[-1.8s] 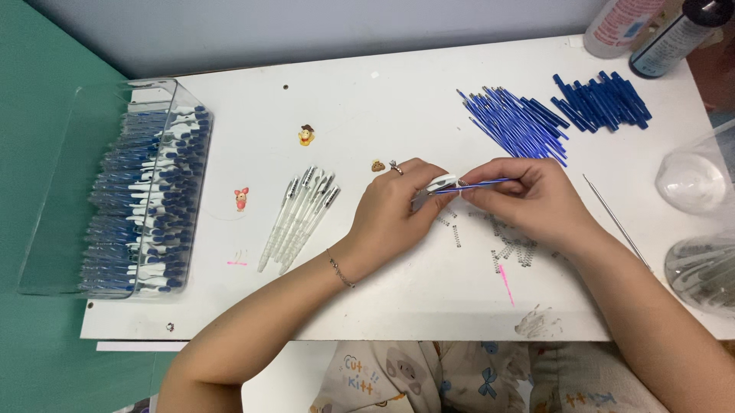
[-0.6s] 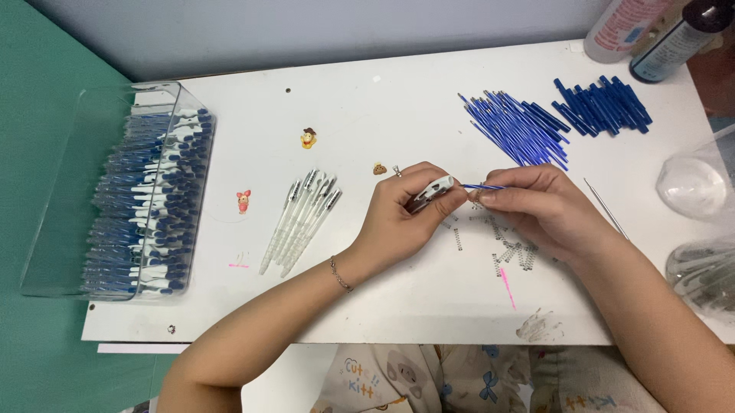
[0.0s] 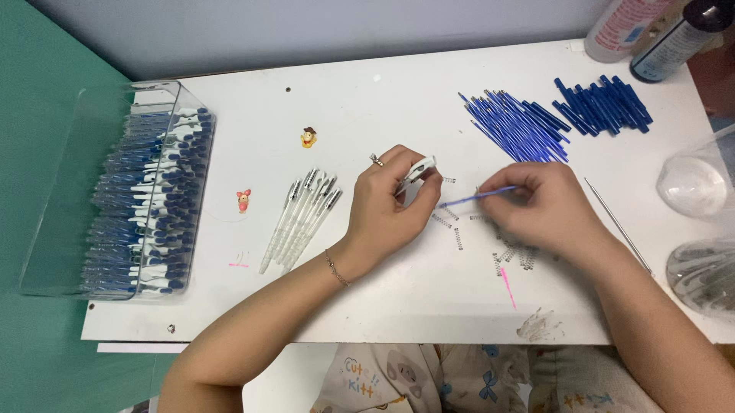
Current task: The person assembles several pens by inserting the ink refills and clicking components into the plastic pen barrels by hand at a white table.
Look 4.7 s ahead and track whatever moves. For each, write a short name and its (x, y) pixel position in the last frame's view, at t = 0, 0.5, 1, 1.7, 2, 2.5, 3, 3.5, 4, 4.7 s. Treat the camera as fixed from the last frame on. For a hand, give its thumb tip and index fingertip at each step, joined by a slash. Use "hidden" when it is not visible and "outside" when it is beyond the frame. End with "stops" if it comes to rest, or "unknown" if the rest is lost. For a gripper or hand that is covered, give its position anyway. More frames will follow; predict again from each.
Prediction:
clear pen barrel with white top: (416, 174) (401, 168) (399, 168) (428, 180) (429, 182) (444, 199) (433, 191) (430, 187) (424, 170) (456, 207)
blue ink refill: (478, 196) (491, 170) (489, 169) (496, 170) (495, 172) (488, 191) hidden hidden hidden (459, 214)
small metal spring: hidden (437, 169) (437, 166) (461, 171) (461, 172) hidden hidden hidden hidden hidden
left hand: (437, 178)/(434, 181) (421, 168)/(418, 176) (422, 167)/(419, 173) (449, 189)/(436, 172) (450, 190)/(438, 175) (445, 205)/(450, 189) (426, 220)/(430, 206) (427, 212)/(426, 205) (421, 176)/(440, 181) (436, 183)/(452, 177)
right hand: (488, 207)/(480, 200) (516, 176)/(496, 173) (515, 172)/(495, 173) (524, 168)/(504, 168) (523, 169)/(505, 168) (493, 200)/(484, 154) (460, 226)/(455, 175) (463, 208)/(463, 173) (587, 141)/(587, 139) (580, 139)/(576, 125)

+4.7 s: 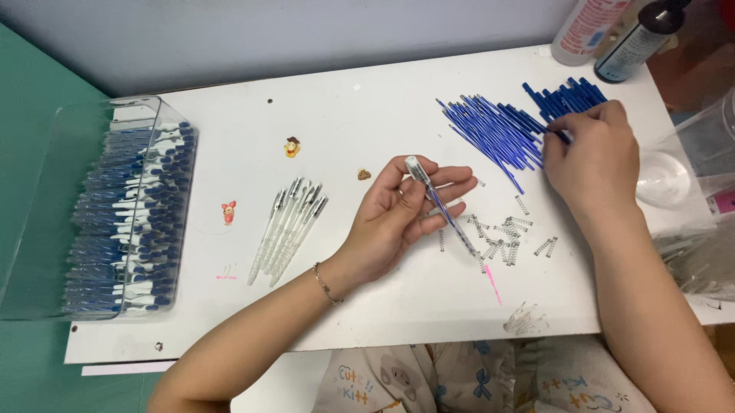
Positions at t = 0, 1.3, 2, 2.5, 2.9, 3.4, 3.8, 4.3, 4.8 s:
clear pen barrel with white top: (440, 204) (465, 232) hidden hidden hidden (447, 214) (153, 158) hidden hidden
dark blue pen clicker: (558, 133) (485, 233) hidden hidden hidden (447, 192) (178, 147) hidden hidden
left hand: (420, 182)/(435, 176) (464, 244)/(474, 220) (462, 241)/(462, 222) (462, 242)/(467, 221) (455, 237)/(453, 222) (448, 232)/(447, 209) (144, 161)/(150, 147) (120, 200)/(134, 184) (150, 181)/(154, 142)
right hand: (554, 136)/(549, 123) (489, 237)/(488, 216) (426, 239)/(432, 208) (429, 235)/(439, 200) (432, 232)/(435, 207) (467, 197)/(452, 168) (471, 163)/(470, 148) (462, 167)/(458, 156) (454, 171)/(451, 161)

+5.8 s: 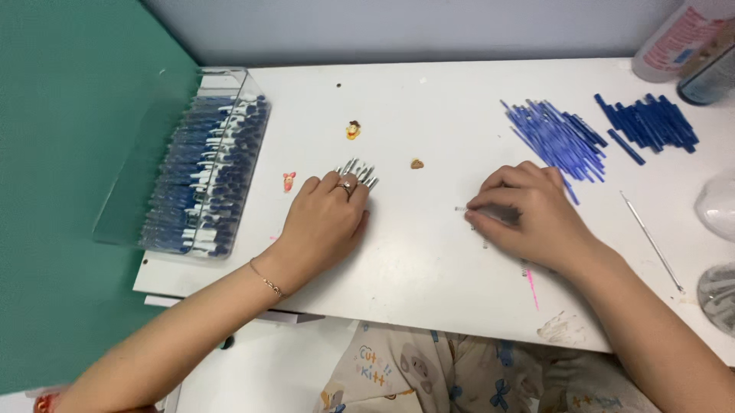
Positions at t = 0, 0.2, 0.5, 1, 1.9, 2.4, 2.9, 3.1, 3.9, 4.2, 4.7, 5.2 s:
clear pen barrel with white top: hidden hidden hidden hidden hidden hidden hidden (447, 203) (458, 210) (455, 212) (466, 197) (477, 205)
blue ink refill: hidden hidden hidden hidden (485, 176) (497, 166) (487, 183) (481, 190) (487, 142) (457, 184) hidden hidden
small metal spring: (462, 208) (461, 209) (479, 189) (457, 185) (462, 173) (479, 158) (467, 183) (463, 195) hidden hidden hidden hidden
dark blue pen clicker: (626, 146) (626, 146) (626, 146) (626, 146) (626, 146) (626, 146) (626, 146) (626, 146) (627, 147) (627, 147) (639, 100) (527, 212)
left hand: (362, 219)/(358, 199) (392, 205)/(389, 179) (471, 196)/(473, 186) (450, 185)/(456, 183) (449, 174)/(457, 173) (406, 154)/(397, 150) (393, 208)/(404, 193) (434, 212)/(436, 205) (450, 199)/(468, 190) (447, 197)/(464, 186) (451, 196)/(478, 186) (462, 202)/(490, 197)
right hand: (474, 219)/(472, 210) (469, 216)/(470, 210) (486, 193)/(489, 189) (560, 173)/(567, 168) (507, 178)/(502, 177) (509, 178)/(504, 173) (509, 182)/(496, 180) (522, 178)/(492, 188) (614, 145)/(613, 133) (640, 167)/(671, 153) (645, 146)/(651, 140) (568, 215)/(560, 206)

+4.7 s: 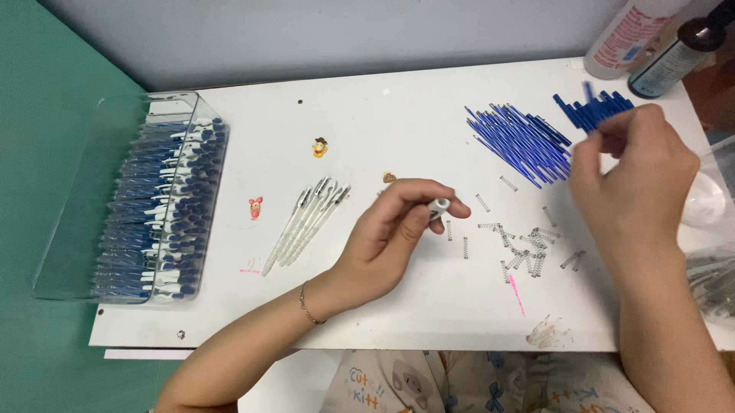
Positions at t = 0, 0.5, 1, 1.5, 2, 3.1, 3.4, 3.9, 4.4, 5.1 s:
clear pen barrel with white top: (436, 210) (449, 215) (460, 230) (459, 237) (458, 246) hidden hidden hidden hidden hidden
dark blue pen clicker: (590, 98) (498, 217) (479, 230) (472, 234) (466, 238) hidden hidden hidden hidden hidden
clear pen barrel with white top: hidden hidden hidden hidden hidden hidden hidden (338, 205) (444, 189) (412, 186)
small metal spring: hidden hidden hidden hidden hidden (446, 232) (446, 232) (441, 233) (438, 221) (433, 205)
left hand: (421, 209)/(447, 198) (433, 213)/(461, 206) (448, 228)/(474, 221) (451, 234)/(473, 222) (452, 235)/(449, 224) (166, 162)/(188, 151) (152, 143)/(156, 125) (326, 220)/(316, 217) (450, 215)/(443, 211) (425, 204)/(423, 202)
right hand: (600, 142)/(605, 136) (537, 219)/(529, 210) (507, 236)/(497, 225) (475, 225)/(469, 220) (470, 221)/(452, 209) (467, 212)/(457, 198) (478, 201)/(463, 192) (449, 234)/(443, 231) (454, 214)/(451, 211) (521, 169)/(524, 168)

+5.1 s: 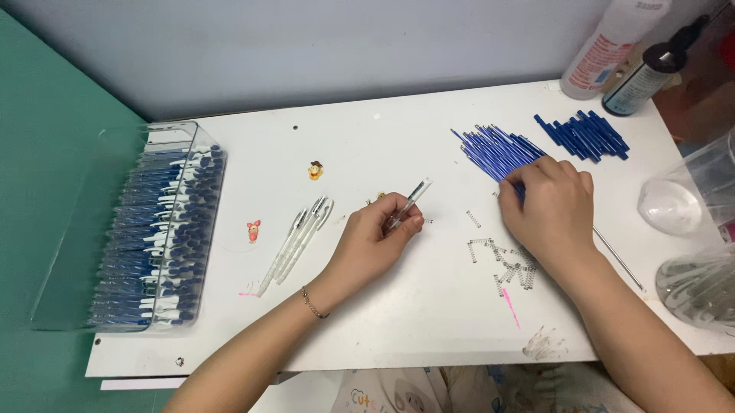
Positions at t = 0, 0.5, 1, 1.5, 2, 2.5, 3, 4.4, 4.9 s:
clear pen barrel with white top: (407, 204) (408, 202) (403, 199) (402, 196) (401, 197) (396, 192) (398, 193) (416, 205) (427, 228)
blue ink refill: hidden hidden hidden hidden hidden (453, 199) (452, 201) (468, 187) (457, 211)
small metal spring: (427, 221) (429, 220) (423, 215) (423, 211) (423, 211) (418, 205) (419, 206) hidden hidden
left hand: (420, 221)/(418, 219) (418, 219)/(413, 227) (413, 215)/(412, 220) (413, 212)/(410, 217) (412, 210)/(409, 216) (406, 207)/(408, 206) (409, 207)/(410, 207) (411, 216)/(410, 206) (429, 235)/(441, 224)
right hand: (509, 184)/(512, 183) (509, 185)/(513, 185) (521, 176)/(516, 174) (511, 185)/(512, 184) (520, 179)/(524, 177) (479, 190)/(477, 192) (473, 193)/(472, 197) (515, 175)/(493, 181) (482, 218)/(470, 218)

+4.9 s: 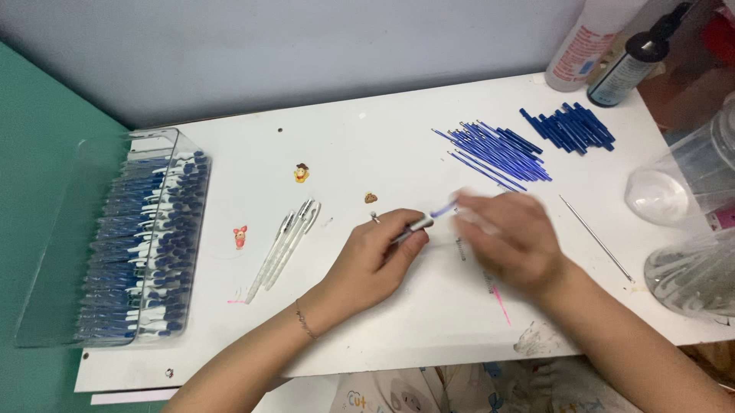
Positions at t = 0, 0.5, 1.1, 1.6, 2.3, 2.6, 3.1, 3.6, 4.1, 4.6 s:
clear pen barrel with white top: (413, 228) (399, 225) (410, 208) (410, 206) (410, 236) (423, 245) (426, 250) (430, 248) (425, 244) (392, 217)
dark blue pen clicker: hidden hidden (478, 176) (449, 206) (477, 227) (445, 242) (427, 242) (411, 238) (402, 218) (395, 201)
left hand: (416, 235)/(428, 224) (400, 233)/(416, 217) (399, 211)/(408, 199) (401, 209)/(410, 197) (429, 247)/(412, 232) (437, 257)/(422, 238) (440, 266)/(423, 245) (443, 264)/(435, 233) (437, 262)/(428, 233) (402, 236)/(392, 210)
right hand: (468, 216)/(456, 216) (543, 151)/(542, 146) (500, 178)/(493, 175) (477, 209)/(473, 210) (506, 224)/(507, 205) (461, 242)/(458, 213) (435, 239)/(423, 214) (420, 221)/(399, 228) (419, 231)/(398, 221) (460, 204)/(439, 163)

